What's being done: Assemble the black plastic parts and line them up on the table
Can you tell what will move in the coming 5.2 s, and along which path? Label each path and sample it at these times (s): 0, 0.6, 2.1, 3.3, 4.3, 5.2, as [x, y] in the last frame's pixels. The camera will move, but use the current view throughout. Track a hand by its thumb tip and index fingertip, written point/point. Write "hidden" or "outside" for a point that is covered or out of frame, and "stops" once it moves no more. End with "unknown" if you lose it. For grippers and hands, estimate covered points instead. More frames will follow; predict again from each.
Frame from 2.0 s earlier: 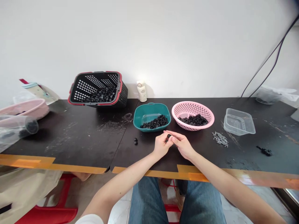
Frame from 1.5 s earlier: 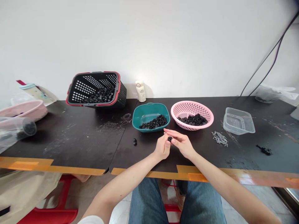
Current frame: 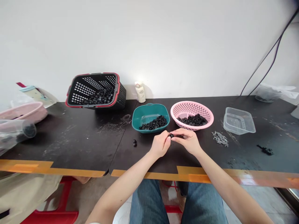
black plastic caster wheel assembly: [171, 135] [171, 135] [171, 136] [170, 139] hidden [138, 145]
left hand: [170, 138]/[172, 138] [171, 138]/[171, 141] [174, 139]/[171, 142] [174, 142]/[171, 143] [149, 147]/[148, 144] [144, 124]/[145, 122]
right hand: [173, 140]/[172, 134] [173, 139]/[172, 132] [173, 138]/[166, 131] [174, 139]/[168, 133] [166, 145]/[162, 140] [166, 144]/[163, 141]

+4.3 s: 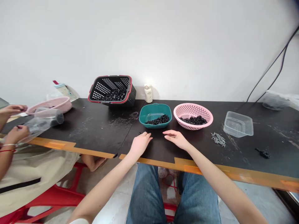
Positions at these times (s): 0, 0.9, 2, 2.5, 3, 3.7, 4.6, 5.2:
black plastic wheel: hidden hidden [149, 137] [163, 138] [167, 135] [172, 131] [173, 129] [173, 128]
small metal axle pin: hidden hidden hidden hidden [210, 137] [174, 123] [174, 131] [174, 129]
left hand: [152, 138]/[151, 136] [149, 120]/[150, 119] [152, 139]/[153, 139] [165, 141]/[166, 140] [180, 136]/[177, 138] [171, 129]/[173, 132] [173, 129]/[173, 135] [172, 127]/[173, 129]
right hand: [166, 137]/[163, 134] [166, 137]/[164, 135] [203, 136]/[202, 136] [212, 137]/[212, 137] [209, 135]/[210, 136] [177, 124]/[176, 124] [176, 131]/[175, 132] [184, 114]/[182, 112]

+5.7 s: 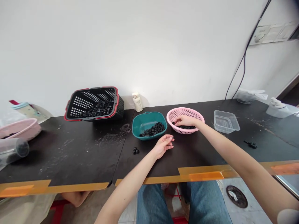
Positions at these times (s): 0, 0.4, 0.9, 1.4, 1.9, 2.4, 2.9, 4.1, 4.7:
black plastic wheel: [172, 139] [172, 139] [172, 138] [167, 135] [164, 139] [164, 140] [164, 140] [168, 138] [167, 139]
small metal axle pin: [173, 139] [174, 139] [174, 138] [169, 134] hidden hidden hidden hidden hidden
black plastic caster housing: hidden hidden hidden [172, 129] [170, 134] stops
left hand: [172, 138]/[173, 137] [172, 138]/[173, 138] [172, 138]/[172, 138] [169, 137]/[167, 135] [170, 138]/[169, 135] stops
right hand: [176, 126]/[173, 125] [176, 125]/[172, 124] [179, 128]/[173, 125] [175, 129]/[171, 126] [173, 135]/[170, 133] [173, 135]/[172, 135] stops

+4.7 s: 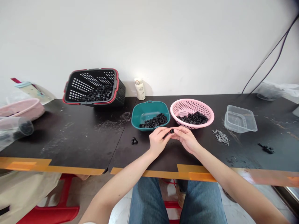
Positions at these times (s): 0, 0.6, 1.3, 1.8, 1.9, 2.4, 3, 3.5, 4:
right hand: [175, 131]/[174, 129] [175, 133]/[175, 130] [176, 133]/[178, 134] [176, 133]/[177, 132] [176, 133]/[178, 132] [176, 132]/[177, 130] [175, 133]/[178, 135] [174, 135]/[178, 132] [174, 132]/[175, 132]

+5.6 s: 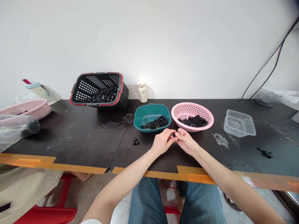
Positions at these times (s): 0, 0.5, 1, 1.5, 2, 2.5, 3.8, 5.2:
black plastic caster housing: [174, 134] [173, 133] [172, 133] [170, 135] [167, 142] [163, 144] [130, 144] [130, 144]
left hand: [177, 139]/[175, 133] [175, 138]/[174, 131] [175, 137]/[173, 133] [175, 139]/[174, 134] [172, 143]/[170, 142] [169, 147]/[168, 146] [138, 124]/[138, 120] [180, 141]/[182, 139]
right hand: [176, 134]/[183, 135] [176, 134]/[182, 135] [175, 132]/[172, 133] [174, 133]/[171, 137] [171, 142]/[167, 143] [168, 145]/[163, 146] [165, 147]/[163, 147] [215, 137]/[215, 137]

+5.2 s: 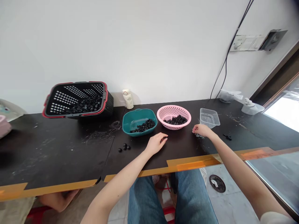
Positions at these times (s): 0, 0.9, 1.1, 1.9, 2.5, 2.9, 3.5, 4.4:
black plastic wheel: [165, 138] [165, 137] [165, 138] [161, 134] [162, 135] [162, 135] [160, 133] [159, 134]
small metal axle pin: hidden [192, 129] [181, 130] [164, 134] [165, 135] [165, 134] [162, 132] [162, 133]
left hand: [167, 139]/[168, 137] [167, 139]/[168, 137] [168, 139]/[167, 137] [165, 136]/[163, 134] [167, 138]/[165, 135] [167, 137]/[165, 136] [165, 135]/[162, 134] [164, 135]/[162, 133]
right hand: [194, 132]/[194, 132] [193, 129]/[194, 130] [181, 131]/[180, 131] [166, 134]/[167, 132] [167, 136]/[168, 134] [166, 135]/[168, 133] [164, 133]/[167, 132] [164, 133]/[167, 131]

